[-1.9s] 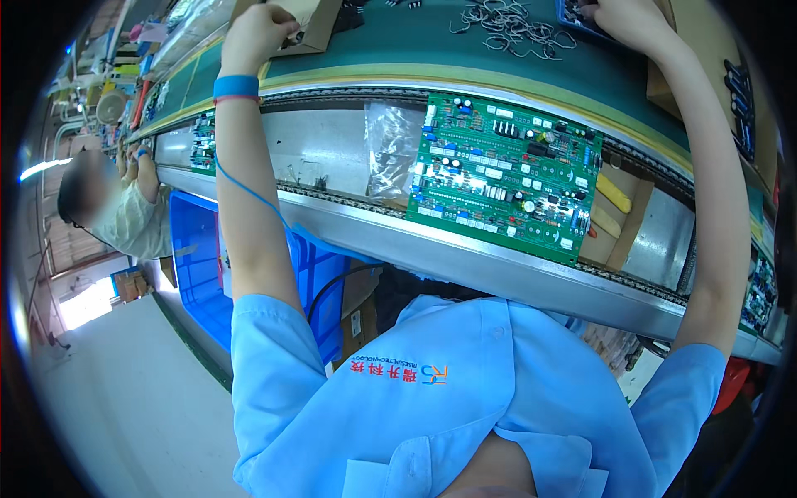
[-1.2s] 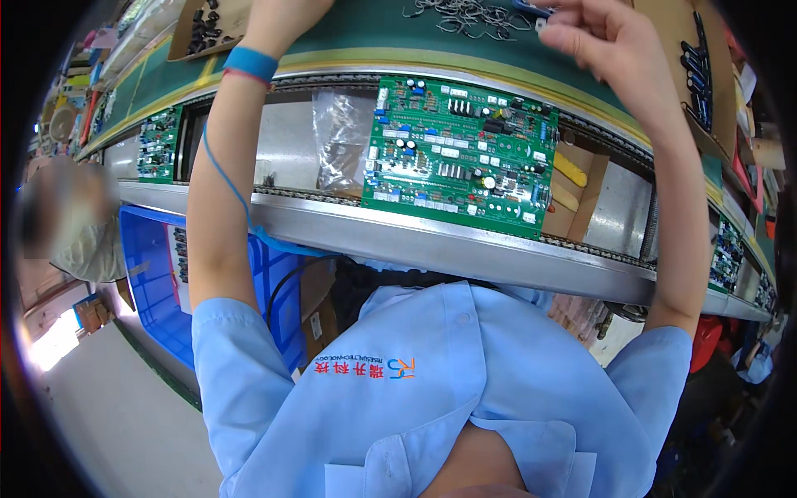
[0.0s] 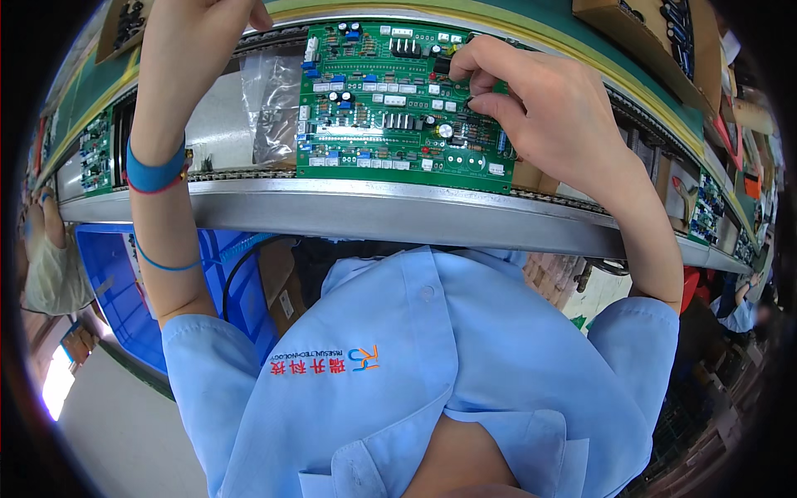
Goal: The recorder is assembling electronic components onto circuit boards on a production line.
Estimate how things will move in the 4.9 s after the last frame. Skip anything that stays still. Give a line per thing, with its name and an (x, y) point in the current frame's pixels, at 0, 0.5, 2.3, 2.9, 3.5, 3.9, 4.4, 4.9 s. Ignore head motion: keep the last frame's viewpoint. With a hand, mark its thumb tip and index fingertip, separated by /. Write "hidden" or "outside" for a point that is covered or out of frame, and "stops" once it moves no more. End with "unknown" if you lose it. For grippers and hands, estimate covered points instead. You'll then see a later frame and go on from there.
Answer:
left hand: outside (399, 134)/(404, 118) (107, 260)/(105, 260) (167, 239)/(164, 251) (86, 161)/(75, 157) outside outside outside
right hand: (481, 98)/(467, 77) (571, 3)/outside outside outside outside outside outside (624, 14)/(588, 32)

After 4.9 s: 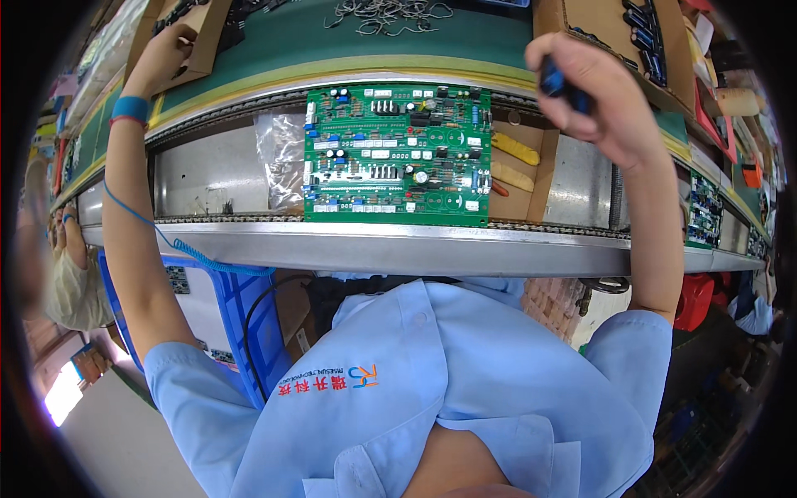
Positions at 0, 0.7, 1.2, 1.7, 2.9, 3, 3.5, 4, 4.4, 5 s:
black cylindrical inductor: hidden (426, 132) (425, 125) (345, 29) (315, 54) (314, 58) (408, 129) (425, 132) (425, 132) (437, 136)
black and blue electrolytic capacitor: (552, 78) (515, 114) (524, 122) (533, 130) (548, 107) (550, 109) (537, 130) (538, 136) (535, 138) hidden
left hand: (185, 42)/(191, 27) (409, 122)/(425, 109) (409, 124)/(430, 109) (343, 34)/(351, 20) (319, 60)/(332, 46) (319, 66)/(330, 48) (388, 133)/(406, 112) (398, 129)/(429, 118) (400, 126)/(430, 117) (419, 141)/(435, 131)
right hand: (568, 39)/(540, 66) (511, 87)/(503, 98) (519, 92)/(512, 105) (536, 114)/(533, 114) (541, 89)/(544, 100) (545, 89)/(547, 98) (567, 143)/(569, 137) (553, 167)/(553, 154) (536, 164)/(535, 152) (524, 156)/(516, 142)

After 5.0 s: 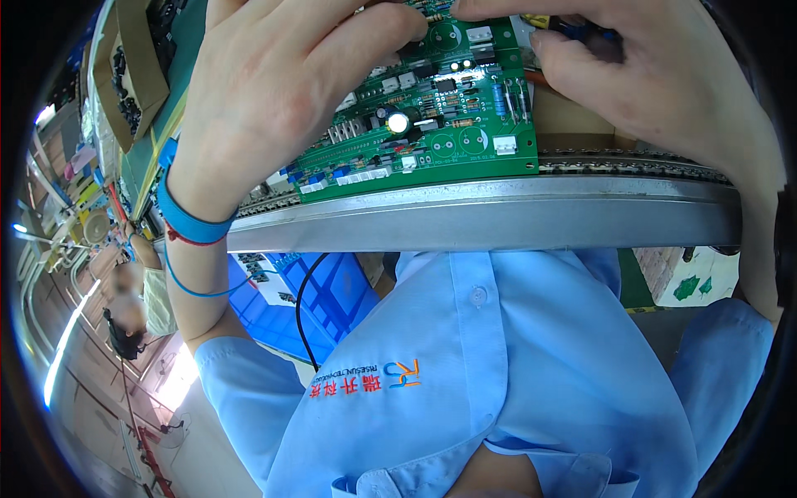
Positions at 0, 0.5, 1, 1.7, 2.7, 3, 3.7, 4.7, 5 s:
black and blue electrolytic capacitor: hidden hidden hidden (462, 6) (441, 38) (430, 26) stops
black cylindrical inductor: hidden hidden hidden hidden hidden hidden (327, 146) (416, 138) (412, 140)
left hand: (379, 66)/(399, 39) (377, 79)/(393, 47) (424, 47)/(440, 17) (181, 39)/(159, 4) (131, 88)/(126, 83) (148, 56)/(148, 30) (322, 168)/(299, 99) (386, 162)/(404, 131) (384, 166)/(408, 132)
right hand: (581, 40)/(561, 19) (539, 48)/(513, 35) (554, 42)/(493, 27) (490, 19)/outside (490, 52)/(456, 26) (511, 13)/outside outside (503, 11)/outside (525, 17)/outside

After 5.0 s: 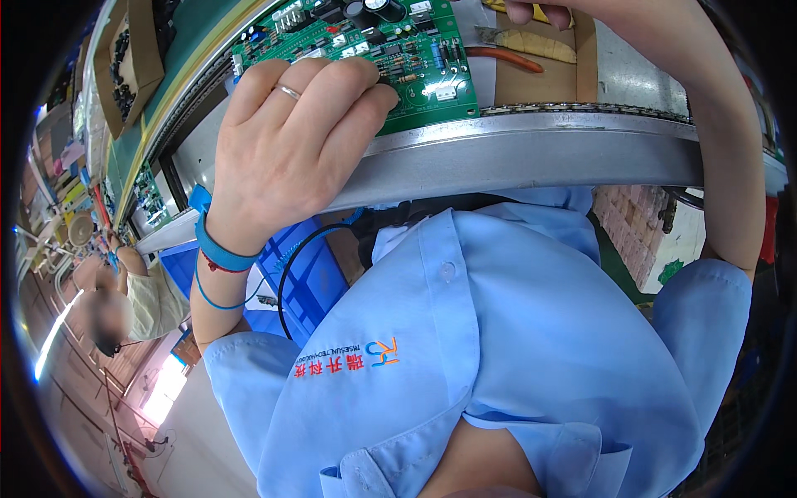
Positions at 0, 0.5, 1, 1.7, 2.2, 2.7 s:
black and blue electrolytic capacitor: hidden hidden (422, 56) (399, 92) (403, 76) (403, 76)
left hand: (354, 124)/(375, 88) (349, 139)/(364, 108) (199, 86)/(187, 55) (191, 81)/(180, 67) (178, 246)/(172, 244) (244, 227)/(242, 248)
right hand: outside outside (449, 58)/(425, 35) (457, 93)/(410, 80) outside outside

